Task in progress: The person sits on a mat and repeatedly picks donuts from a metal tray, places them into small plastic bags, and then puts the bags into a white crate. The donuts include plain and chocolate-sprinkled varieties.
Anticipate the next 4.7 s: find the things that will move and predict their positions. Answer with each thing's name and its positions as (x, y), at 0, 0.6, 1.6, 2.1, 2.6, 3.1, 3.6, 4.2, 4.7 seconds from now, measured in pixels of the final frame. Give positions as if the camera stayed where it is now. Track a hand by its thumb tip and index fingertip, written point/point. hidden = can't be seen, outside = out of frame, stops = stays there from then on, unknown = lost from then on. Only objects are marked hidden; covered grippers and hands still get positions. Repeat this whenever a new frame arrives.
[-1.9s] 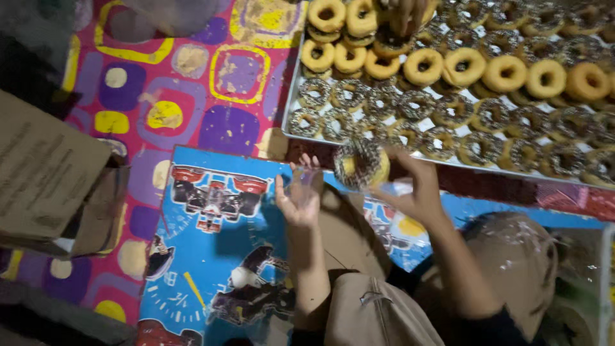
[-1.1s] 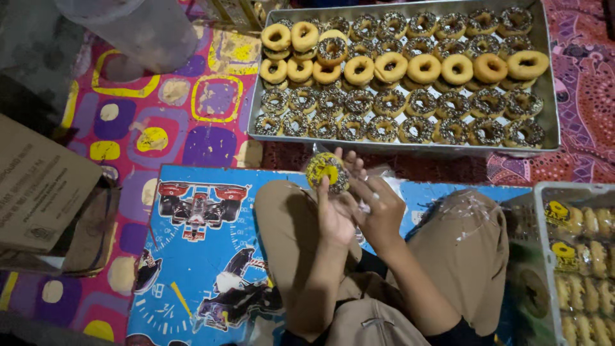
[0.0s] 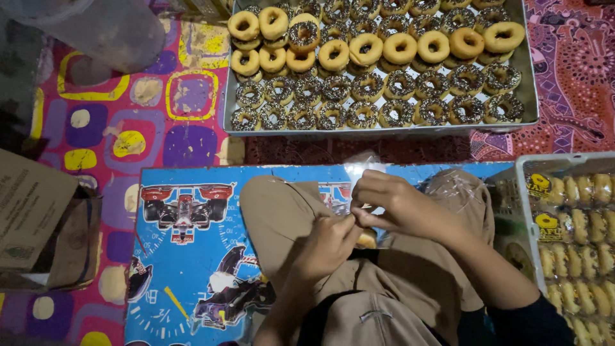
chocolate-sprinkled donut: (365, 237) (327, 177) (284, 199) (329, 166) (332, 176) stops
small clear plastic bag: (363, 233) (324, 182) (284, 200) (327, 167) (332, 176) stops
chocolate-sprinkled donut: (304, 36) (304, 36) (304, 36) (304, 36) (304, 36) (304, 36) (304, 36) (314, 44) (339, 150)
small clear plastic bag: hidden hidden hidden hidden (366, 198) (377, 194) (329, 134) (268, 110) (334, 151)
left hand: (360, 222)/(356, 224) (333, 201)/(298, 171) (266, 200)/(264, 204) (325, 160)/(314, 164) (362, 212)/(354, 197) (400, 199)/(409, 192) (300, 120)/(312, 116) (240, 105)/(261, 97) (304, 143)/(322, 131)
right hand: (370, 215)/(368, 202) (331, 201)/(350, 148) (307, 199)/(303, 202) (375, 184)/(375, 173) (366, 186)/(368, 180) (398, 214)/(392, 197) (328, 181)/(318, 145) (318, 66)/(325, 31) (340, 166)/(351, 137)

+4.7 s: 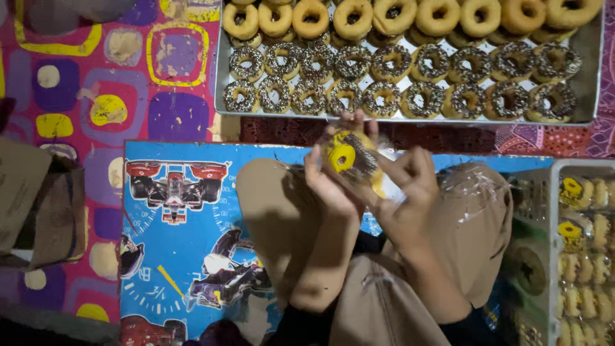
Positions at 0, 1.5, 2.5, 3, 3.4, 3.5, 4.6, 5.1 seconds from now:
chocolate-sprinkled donut: (337, 154) (337, 154) (337, 154) (337, 154) (337, 154) (337, 154) (348, 154) (426, 193)
small clear plastic bag: (337, 154) (337, 154) (337, 154) (337, 154) (337, 154) (337, 154) (348, 154) (426, 193)
chocolate-sprinkled donut: (354, 158) (372, 263) (308, 218) (283, 200) (278, 200) (276, 200) (391, 200) (433, 207)
small clear plastic bag: (348, 158) (368, 243) (309, 208) (284, 191) (278, 191) (277, 191) (390, 199) (430, 207)
left hand: (311, 143)/(334, 130) (367, 247)/(374, 233) (279, 192)/(284, 194) (257, 175)/(261, 174) (253, 166)/(257, 166) (252, 166)/(256, 166) (332, 173)/(356, 142) (423, 176)/(437, 189)
right hand: (353, 176)/(370, 144) (421, 201)/(428, 189) (330, 177)/(324, 178) (293, 165)/(292, 166) (278, 170)/(282, 172) (276, 175)/(282, 179) (382, 210)/(396, 186) (433, 222)/(475, 181)

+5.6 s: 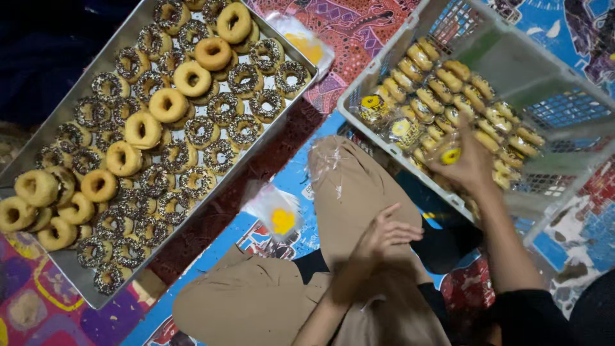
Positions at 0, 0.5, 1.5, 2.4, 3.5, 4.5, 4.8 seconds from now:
chocolate-sprinkled donut: (177, 154) (177, 154) (177, 154) (196, 228) (182, 306) (278, 310) (263, 331)
small clear plastic bag: hidden hidden (271, 202) (181, 275) (173, 308) (275, 309) (258, 328)
left hand: (378, 215)/(400, 203) (225, 287)/(225, 279) (296, 243)/(289, 225) (162, 293)/(158, 273) (164, 329)/(167, 279) (254, 301)/(269, 292) (245, 301)/(261, 295)
right hand: (433, 165)/(464, 116) (324, 199)/(320, 189) (287, 235)/(275, 221) (204, 234)/(191, 207) (216, 344)/outside (238, 264)/(222, 262) (242, 322)/(218, 322)

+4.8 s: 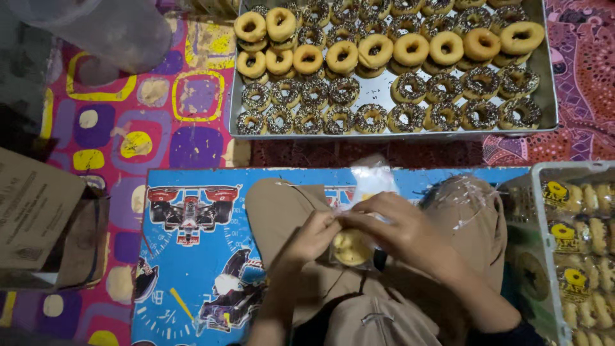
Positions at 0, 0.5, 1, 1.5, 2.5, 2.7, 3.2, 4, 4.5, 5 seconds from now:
chocolate-sprinkled donut: (351, 247) (328, 235) (335, 199) (307, 227) (326, 166) (339, 162) stops
small clear plastic bag: (351, 242) (328, 232) (330, 199) (307, 218) (324, 167) (339, 162) stops
chocolate-sprinkled donut: (408, 88) (408, 88) (408, 88) (408, 88) (408, 88) (408, 88) (408, 88) (413, 71) (385, 208) (361, 191)
small clear plastic bag: hidden hidden hidden hidden hidden (368, 188) (398, 174) (338, 169) (352, 186) (353, 186)
left hand: (346, 216)/(354, 224) (317, 226)/(321, 207) (305, 206)/(300, 185) (283, 192)/(291, 197) (320, 169)/(309, 168) (333, 162)/(321, 154) (384, 199)/(376, 176) (326, 174)/(340, 168) (341, 172)/(353, 154) (344, 186)/(350, 166)
right hand: (367, 225)/(356, 208) (407, 171)/(402, 163) (323, 206)/(341, 158) (321, 192)/(319, 191) (371, 194)/(379, 180) (374, 194)/(373, 191) (388, 197)/(392, 175) (403, 83)/(425, 61) (391, 230)/(408, 212) (390, 232)/(401, 228)

